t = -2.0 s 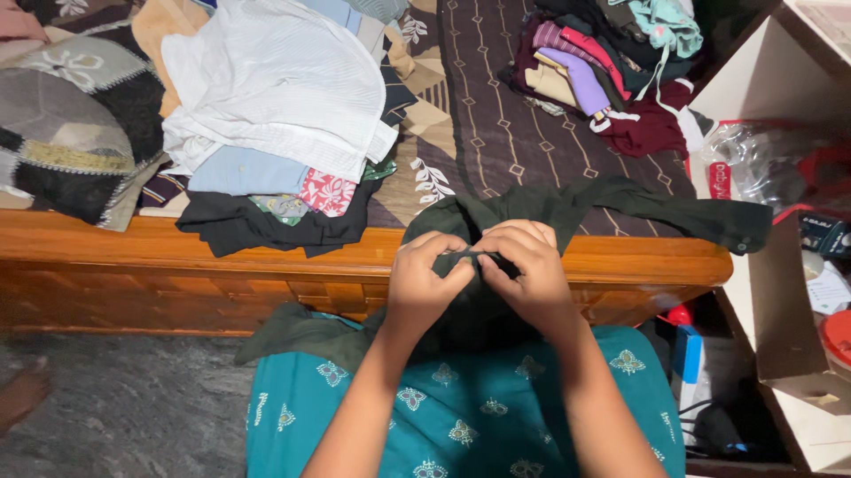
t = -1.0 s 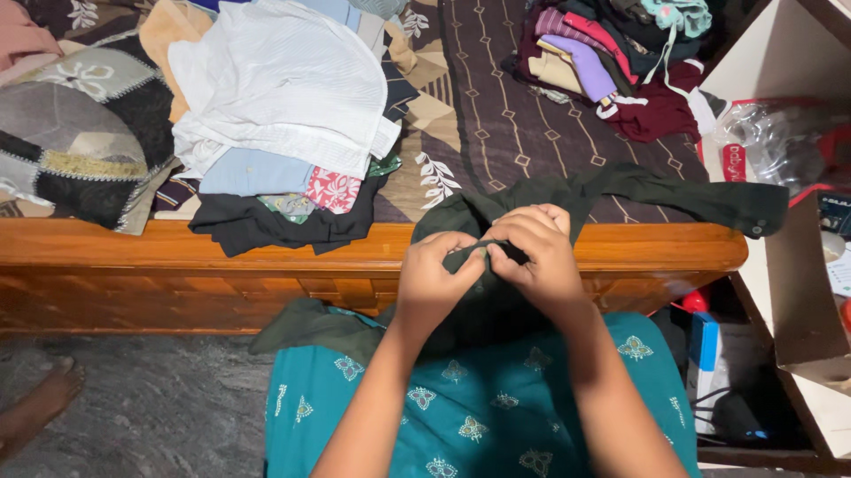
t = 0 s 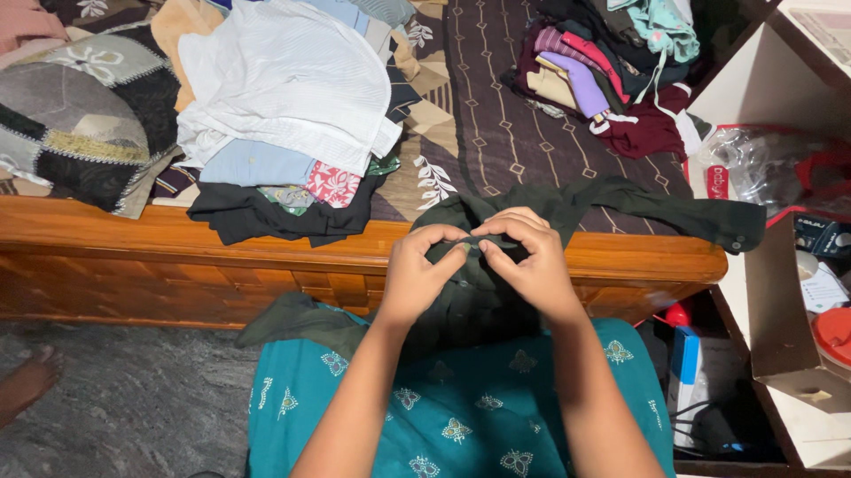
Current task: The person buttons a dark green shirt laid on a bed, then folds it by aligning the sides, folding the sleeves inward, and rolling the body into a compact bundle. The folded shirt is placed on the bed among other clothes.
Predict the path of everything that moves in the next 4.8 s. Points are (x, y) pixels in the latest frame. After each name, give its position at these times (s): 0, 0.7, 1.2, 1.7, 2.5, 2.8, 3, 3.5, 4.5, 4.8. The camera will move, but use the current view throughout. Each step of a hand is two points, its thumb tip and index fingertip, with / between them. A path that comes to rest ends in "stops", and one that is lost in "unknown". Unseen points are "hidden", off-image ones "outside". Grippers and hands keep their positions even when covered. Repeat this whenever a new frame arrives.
dark green shirt: (479, 283) (477, 284) (478, 287) (474, 288) (486, 283) (439, 258) (419, 258) (457, 261) (509, 179) (479, 174)
left hand: (461, 248)/(462, 238) (462, 241)/(461, 239) (467, 259)/(461, 244) (461, 254)/(462, 245) (455, 250)/(467, 250) (319, 215)/(322, 208) (281, 220)/(294, 213) (427, 209)/(421, 181) outside outside
right hand: (481, 246)/(481, 233) (482, 250)/(484, 227) (480, 253)/(485, 235) (479, 249)/(491, 228) (480, 244)/(475, 227) (553, 222)/(561, 212) (539, 235)/(537, 256) (518, 247)/(517, 228) (599, 220)/(628, 192) (624, 221)/(610, 235)

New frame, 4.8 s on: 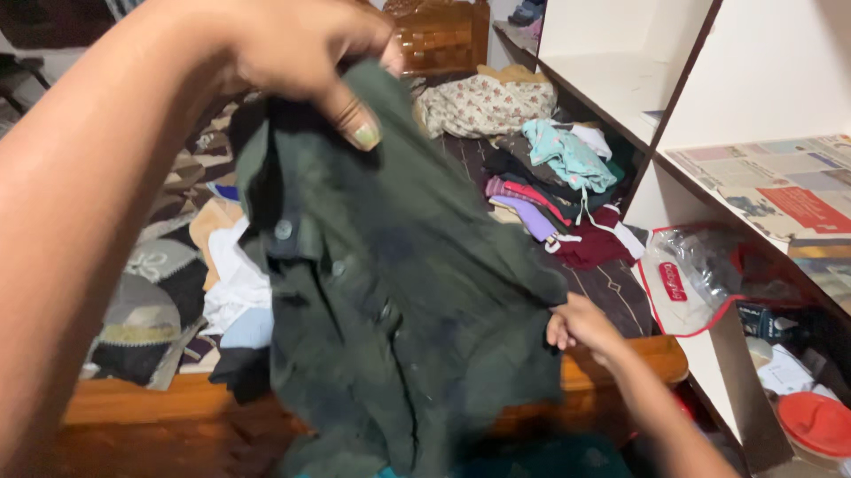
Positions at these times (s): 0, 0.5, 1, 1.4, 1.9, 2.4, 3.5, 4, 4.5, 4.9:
dark green shirt: (406, 285) (443, 83) (502, 267) (496, 288) (490, 309) (491, 316) (483, 169) (501, 290) (500, 301) (496, 305)
left hand: (360, 140)/(379, 91) (301, 78)/(301, 63) (377, 349)/(390, 333) (416, 360)/(418, 337) (348, 415)/(348, 392) (353, 373)/(348, 355) unknown
right hand: (555, 301)/(548, 314) (668, 48)/(665, 46) (609, 329)/(610, 318) (605, 362)/(603, 349) (643, 337)/(647, 332) (683, 334)/(666, 321) (721, 148)/(713, 145) (673, 335)/(684, 330) (676, 364)/(690, 360) (586, 352)/(599, 331)

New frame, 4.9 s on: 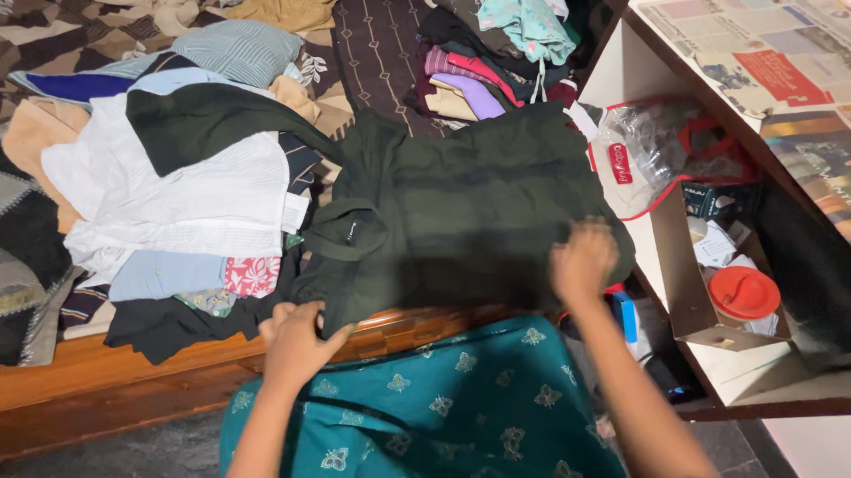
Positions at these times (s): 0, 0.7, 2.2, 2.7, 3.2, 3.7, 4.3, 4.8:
dark green shirt: (459, 212) (461, 220) (458, 215) (460, 217) (461, 241) (450, 245) (444, 251) (452, 237)
left hand: (342, 333)/(323, 314) (319, 351)/(318, 341) (321, 319)/(315, 288) (320, 303)/(312, 280) (304, 336)/(297, 323) (324, 318)/(309, 320) (270, 324)/(262, 318) (293, 295)/(284, 298)
right hand: (558, 252)/(572, 228) (563, 242)/(571, 223) (409, 140)/(407, 136) (440, 310)/(432, 301) outside outside outside outside

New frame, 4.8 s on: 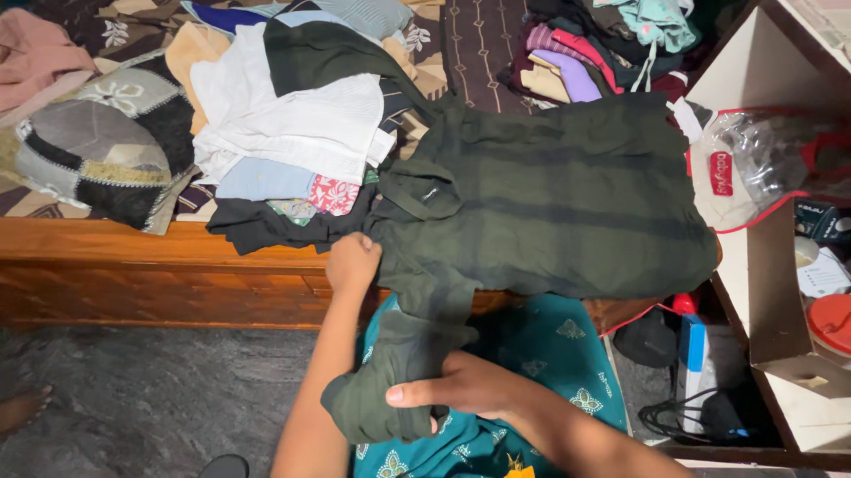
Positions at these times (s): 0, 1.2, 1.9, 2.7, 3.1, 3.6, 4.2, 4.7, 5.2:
dark green shirt: (532, 206) (533, 205) (543, 192) (553, 201) (536, 180) (533, 189) (529, 204) stops
left hand: (374, 244)/(365, 246) (346, 284)/(356, 261) (409, 261)/(401, 253) (408, 267)/(401, 261) (410, 188)/(408, 189) (387, 250)/(383, 228) (365, 270)/(365, 265) (353, 242)/(346, 251) (355, 241)/(347, 251)
right hand: (397, 395)/(398, 405) (475, 118)/(459, 120) (629, 315)/(612, 314) (704, 277)/(678, 265) (690, 210)/(663, 215) (636, 254)/(629, 236) (667, 259)/(653, 251) (475, 291)/(470, 255) (631, 244)/(643, 227)

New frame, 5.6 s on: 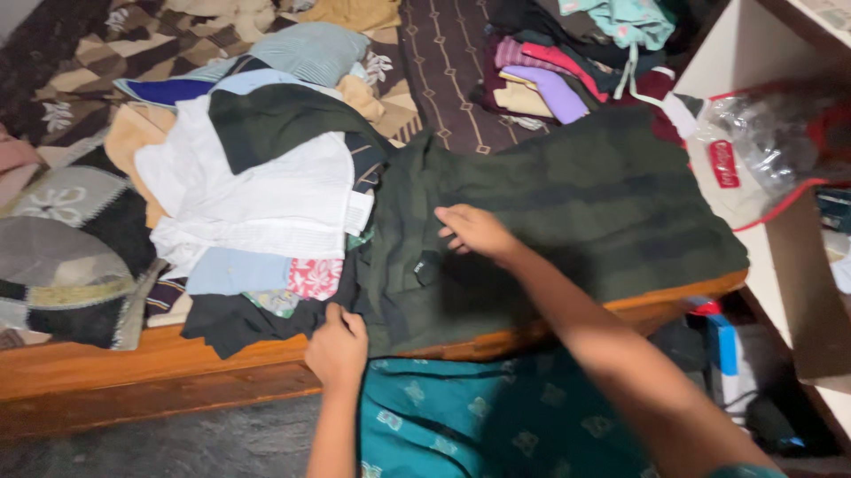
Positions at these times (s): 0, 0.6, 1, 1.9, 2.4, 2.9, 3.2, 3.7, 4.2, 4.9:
dark green shirt: (532, 226) (512, 223) (527, 230) (526, 231) (531, 235) (527, 230) (526, 231) (533, 235) stops
left hand: (346, 312)/(339, 315) (346, 316)/(340, 322) (364, 345)/(342, 318) (401, 331)/(413, 325) (389, 326)/(408, 317) (388, 323)/(394, 313) (374, 324)/(379, 317) (380, 336)/(383, 332) (372, 346)/(342, 329) (391, 280)/(412, 275)
right hand: (445, 215)/(448, 217) (441, 90)/(423, 78) (576, 58)/(569, 46) (714, 205)/(688, 201) (653, 279)/(617, 224) (689, 233)/(675, 211) (693, 259)/(689, 241) (678, 274)/(669, 257) (539, 292)/(536, 258) (538, 296)/(536, 264)

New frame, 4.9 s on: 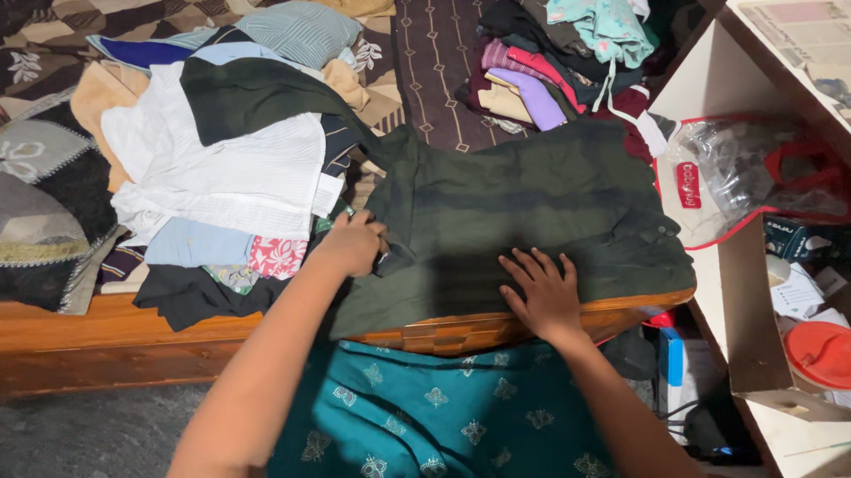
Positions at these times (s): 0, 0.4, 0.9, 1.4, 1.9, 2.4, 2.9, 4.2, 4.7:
dark green shirt: (505, 223) (504, 222) (510, 221) (508, 226) (502, 223) (487, 223) (472, 224) (464, 218) (479, 217)
left hand: (359, 262)/(381, 259) (320, 192)/(303, 183) (402, 279)/(390, 257) (378, 270)/(371, 248) (391, 296)/(376, 249) (309, 289)/(322, 260) (320, 298)/(318, 282) (302, 293)/(307, 277) (304, 292)/(309, 287)
right hand: (503, 290)/(504, 259) (503, 288)/(505, 259) (503, 286)/(505, 256) (508, 287)/(510, 256) (505, 285)/(508, 254) (490, 286)/(491, 256) (341, 305)/(334, 299) (405, 283)/(397, 272) (524, 282)/(516, 267)

